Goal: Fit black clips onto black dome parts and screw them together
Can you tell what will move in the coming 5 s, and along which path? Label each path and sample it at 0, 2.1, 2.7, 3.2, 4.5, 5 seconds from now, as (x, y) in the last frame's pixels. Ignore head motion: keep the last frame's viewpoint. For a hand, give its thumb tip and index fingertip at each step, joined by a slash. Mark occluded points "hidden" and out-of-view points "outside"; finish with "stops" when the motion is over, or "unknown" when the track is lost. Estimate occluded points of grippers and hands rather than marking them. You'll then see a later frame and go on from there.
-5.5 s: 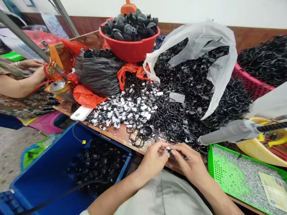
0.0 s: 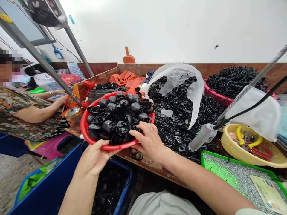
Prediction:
red plastic basket: (117, 122) (136, 91) (134, 94) (151, 74) (134, 60) (134, 74)
batch of black dome parts: (117, 116) hidden hidden (138, 103) stops
left hand: (110, 142)/(110, 135) (130, 110)/(129, 107) (121, 114)/(116, 112) (145, 126)/(129, 113) (138, 146)/(131, 133) (142, 146)/(135, 133)
right hand: (135, 145)/(132, 132) (156, 90)/(154, 94) (156, 96)/(152, 97) (171, 88)/(167, 84) (142, 64)/(142, 64) (139, 84)/(140, 83)

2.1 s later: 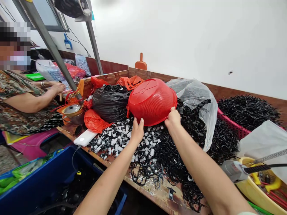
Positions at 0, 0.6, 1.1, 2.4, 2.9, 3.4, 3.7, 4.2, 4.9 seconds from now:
red plastic basket: (152, 102) (149, 104) (172, 87) (156, 69) (156, 84) (169, 98) stops
small black and white insert: (171, 193) (171, 193) (171, 193) (171, 193) (171, 193) (171, 193) (169, 189) (190, 184) (182, 196)
black dome part: hidden hidden hidden hidden hidden hidden hidden (165, 143) (181, 207)
left hand: (141, 120)/(138, 116) (130, 124)/(124, 119) (154, 142)/(139, 123) (144, 166)/(140, 150) (149, 166)/(143, 149) (170, 179)/(170, 174) (161, 175)/(161, 171) (170, 148)/(170, 138) (179, 193)/(180, 199)
right hand: (173, 105)/(169, 108) (172, 111)/(168, 111) (190, 106)/(187, 101) (163, 74)/(163, 75) (158, 95)/(158, 94) (185, 202)/(181, 189) (173, 196)/(171, 188) (202, 186)/(192, 183) (188, 210)/(189, 194)

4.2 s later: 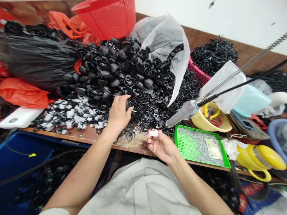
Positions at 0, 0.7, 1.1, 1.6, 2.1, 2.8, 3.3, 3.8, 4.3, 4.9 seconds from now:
small black and white insert: (153, 133) (146, 144) (140, 162) (127, 144) (122, 143) (129, 148) (134, 151) (143, 146) hidden hidden
black dome part: (127, 105) (141, 152) (138, 168) (128, 150) (122, 149) (134, 154) (136, 156) (145, 151) (144, 157) (146, 156)
thin black clip: hidden hidden hidden hidden hidden hidden (158, 138) (153, 137) (147, 145) (146, 145)
left hand: (133, 108)/(132, 98) (140, 143)/(143, 146) (141, 163)/(141, 160) (129, 147)/(128, 144) (124, 146)/(122, 142) (139, 153)/(137, 148) (140, 155)/(135, 150) (150, 151)/(146, 144) (148, 153)/(145, 149) (149, 153)/(146, 149)
right hand: (159, 132)/(152, 132) (146, 152)/(148, 141) (141, 167)/(137, 156) (145, 143)/(145, 145) unknown

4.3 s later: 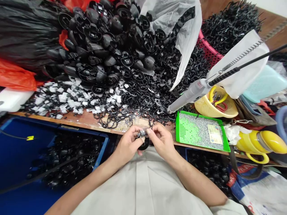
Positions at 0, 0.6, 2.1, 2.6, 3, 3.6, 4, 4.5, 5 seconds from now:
black dome part: (143, 141) (145, 141) (137, 135) (144, 137) (138, 134) (137, 133) (137, 134) (136, 136) (129, 137)
thin black clip: (146, 130) (145, 129) (134, 124) (141, 126) (132, 127) (129, 126) (130, 127) hidden hidden
thin black clip: hidden hidden hidden (156, 122) (148, 121) (143, 121) (140, 127) (138, 131) hidden
left hand: (147, 138)/(145, 134) (148, 138)/(145, 133) (136, 127)/(136, 126) (144, 129)/(144, 128) (136, 128)/(137, 126) (135, 126)/(136, 125) (134, 126)/(135, 126) (134, 127)/(135, 128) (127, 127)/(128, 128)
right hand: (149, 131)/(153, 137) (150, 129)/(155, 136) (171, 127)/(169, 126) (161, 119)/(161, 119) (153, 122)/(156, 126) (148, 123)/(148, 125) (146, 129)/(146, 131) (143, 135)/(141, 135) (158, 108)/(155, 98)

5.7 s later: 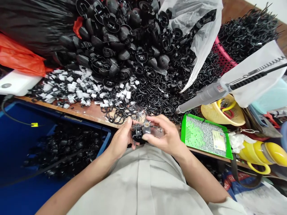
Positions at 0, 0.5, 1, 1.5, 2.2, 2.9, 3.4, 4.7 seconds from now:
grey electric screwdriver: (203, 97) (203, 97) (203, 97) (203, 97) (203, 97) (203, 97) (217, 94) (234, 115)
black dome part: (137, 133) (142, 133) (142, 134) (144, 134) (147, 148) (153, 126) (158, 127) (166, 128)
small black cover piece: (147, 127) (142, 129) (142, 129) (145, 131) hidden hidden hidden (164, 124)
left hand: (132, 120)/(140, 124) (145, 132)/(145, 127) (145, 136)/(144, 122) (146, 138)/(148, 124) (148, 150)/(152, 144) (153, 124)/(155, 124) (161, 127)/(156, 122) (172, 128)/(165, 123)
right hand: (146, 134)/(148, 117) (142, 142)/(141, 124) (150, 135)/(151, 121) (150, 142)/(150, 133) (154, 146)/(155, 147) (197, 120)/(199, 110) (191, 110)/(195, 101) (201, 116)/(200, 110)

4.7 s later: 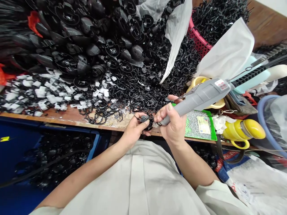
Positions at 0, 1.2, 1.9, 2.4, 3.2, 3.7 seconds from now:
grey electric screwdriver: (197, 100) (190, 105) (226, 101) (212, 102) (229, 102) (224, 100)
black dome part: (146, 123) (146, 123) (163, 123) (164, 124) (165, 128) (166, 130)
small black cover piece: (144, 119) (144, 118) (155, 118) (162, 117) hidden hidden
left hand: (151, 122)/(146, 117) (152, 120)/(147, 118) (159, 124)/(165, 116) (167, 119)/(163, 115) (168, 118)/(162, 121) (171, 122)/(165, 122)
right hand: (170, 105)/(172, 99) (161, 110)/(166, 105) (199, 103)/(203, 96) (191, 104)/(193, 102) (196, 104)/(194, 99) (196, 104)/(194, 99)

